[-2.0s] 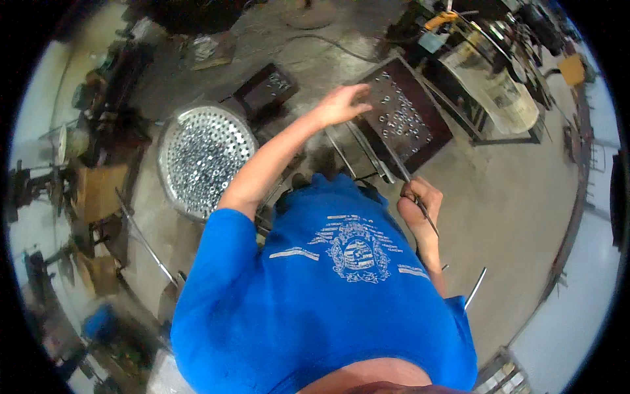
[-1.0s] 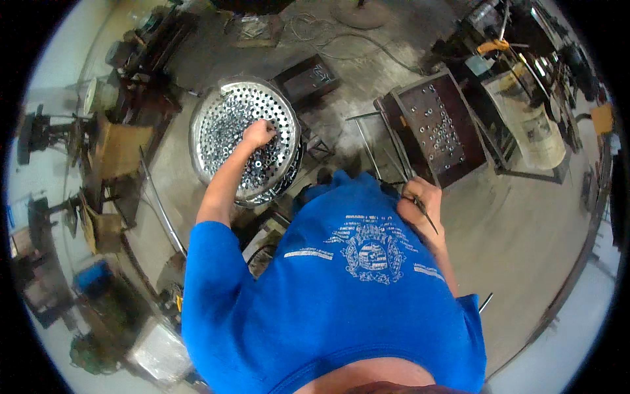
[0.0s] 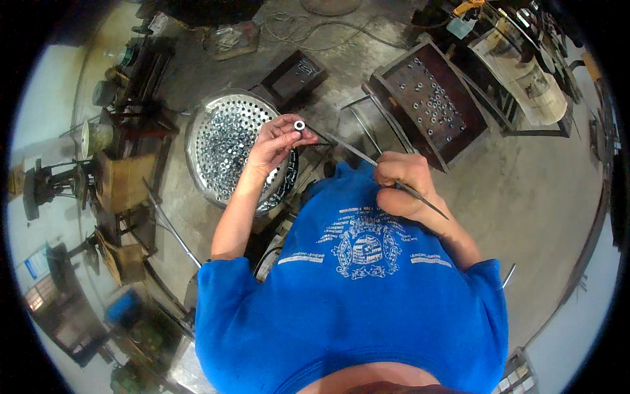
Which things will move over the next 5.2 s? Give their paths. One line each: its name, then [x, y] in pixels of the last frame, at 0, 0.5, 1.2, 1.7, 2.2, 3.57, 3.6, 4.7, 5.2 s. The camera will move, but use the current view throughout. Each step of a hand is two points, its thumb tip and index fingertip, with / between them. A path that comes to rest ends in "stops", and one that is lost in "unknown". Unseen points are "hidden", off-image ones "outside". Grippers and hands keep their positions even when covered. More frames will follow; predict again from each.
long thin metal file: [379, 166] [392, 178] [444, 177] [439, 171] [417, 167] [381, 164] [383, 164] [429, 159] [398, 173]
small steel nut: [299, 125] [324, 135] [392, 119] hidden hidden hidden hidden hidden hidden
left hand: [295, 133]/[302, 120] [325, 145]/[324, 130] [392, 127]/[398, 112] [322, 118]/[318, 106] [264, 145]/[259, 142] [355, 158]/[365, 148] [363, 157]/[373, 148] [254, 144]/[256, 138] [308, 135]/[306, 124]
right hand: [382, 197]/[394, 186] [385, 207]/[399, 194] [436, 193]/[445, 190] [433, 185]/[440, 185] [414, 184]/[423, 182] [382, 184]/[391, 175] [384, 180]/[394, 174] [425, 176]/[434, 176] [391, 194]/[403, 184]

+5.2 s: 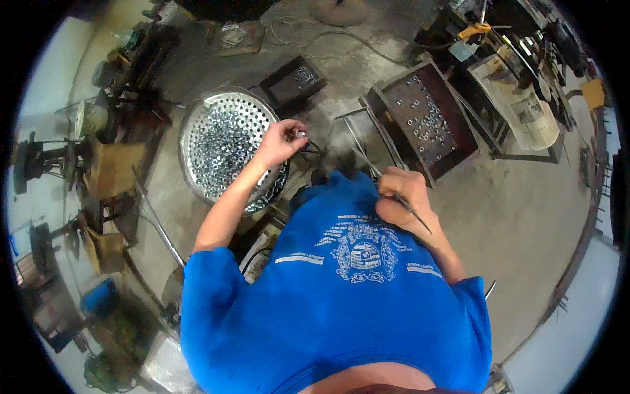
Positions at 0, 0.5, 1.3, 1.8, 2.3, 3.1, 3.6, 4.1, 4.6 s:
long thin metal file: [390, 184] [371, 187] [432, 186] [398, 178] [376, 188] [348, 177] [411, 169] [430, 185] [407, 178]
small steel nut: [301, 134] [326, 148] hidden hidden hidden hidden hidden hidden hidden
small steel nut: hidden hidden hidden hidden [273, 135] [296, 145] hidden hidden hidden
left hand: [303, 140]/[302, 130] [327, 151]/[329, 141] [388, 129]/[389, 111] [265, 148]/[256, 148] [270, 143]/[266, 138] [298, 151]/[297, 141] [376, 143]/[384, 127] [322, 127]/[319, 120] [273, 148]/[267, 143]
right hand: [382, 204]/[394, 196] [366, 208]/[373, 199] [424, 200]/[432, 203] [394, 196]/[403, 194] [369, 207]/[378, 202] [344, 200]/[351, 189] [400, 180]/[404, 175] [428, 198]/[433, 200] [397, 192]/[410, 188]

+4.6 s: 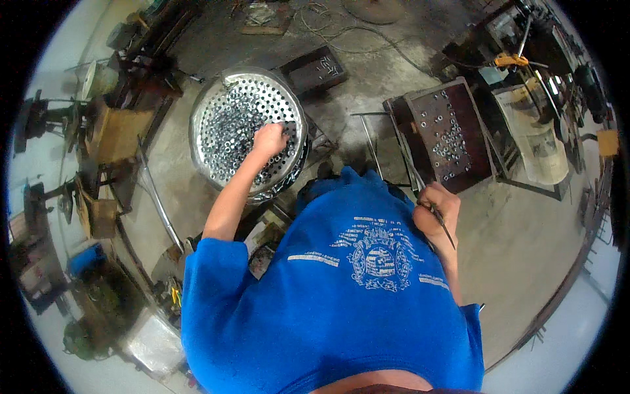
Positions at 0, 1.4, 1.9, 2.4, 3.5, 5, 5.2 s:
long thin metal file: [429, 198] [471, 213] [444, 200] [441, 203] [389, 192] [431, 193] [431, 195]
left hand: [289, 138]/[284, 131] [438, 142]/[448, 124] [289, 145]/[286, 133] [285, 144]/[286, 137] [340, 151]/[344, 141] [294, 144]/[292, 135] [296, 144]/[295, 135]
right hand: [417, 211]/[430, 209] [461, 220]/[463, 221] [437, 213]/[443, 213] [430, 214]/[439, 214] [380, 212]/[386, 205] [425, 206]/[433, 206] [425, 210]/[431, 208]

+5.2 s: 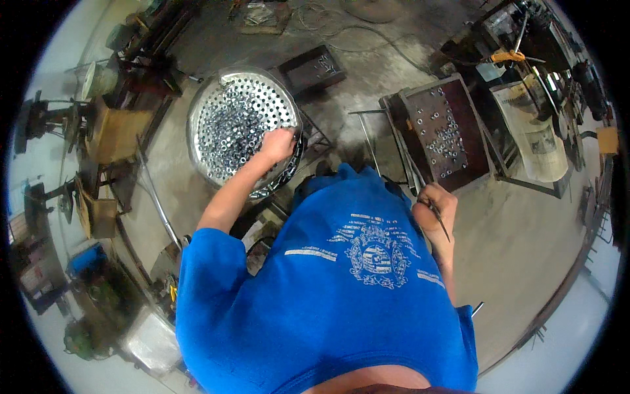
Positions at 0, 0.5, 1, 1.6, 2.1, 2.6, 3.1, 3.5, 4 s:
long thin metal file: [425, 191] [404, 188] [381, 187] [452, 200] [437, 195] [423, 189] [392, 193] [388, 174] [468, 205]
small steel nut: hidden [300, 127] [328, 140] hidden hidden hidden hidden hidden hidden
small steel nut: hidden hidden hidden hidden hidden [290, 141] [335, 144] [372, 154] hidden
left hand: [293, 142]/[292, 133] [300, 132]/[302, 125] [326, 144]/[335, 133] [398, 137]/[409, 124] [314, 131]/[314, 118] [288, 148]/[288, 139] [330, 150]/[337, 137] [364, 159]/[376, 146] [432, 148]/[443, 130]
right hand: [419, 206]/[426, 205] [396, 205]/[405, 198] [376, 208]/[382, 200] [439, 211]/[448, 211] [428, 208]/[436, 209] [415, 207]/[424, 204] [384, 215]/[398, 206] [381, 192]/[390, 185] [459, 214]/[462, 217]

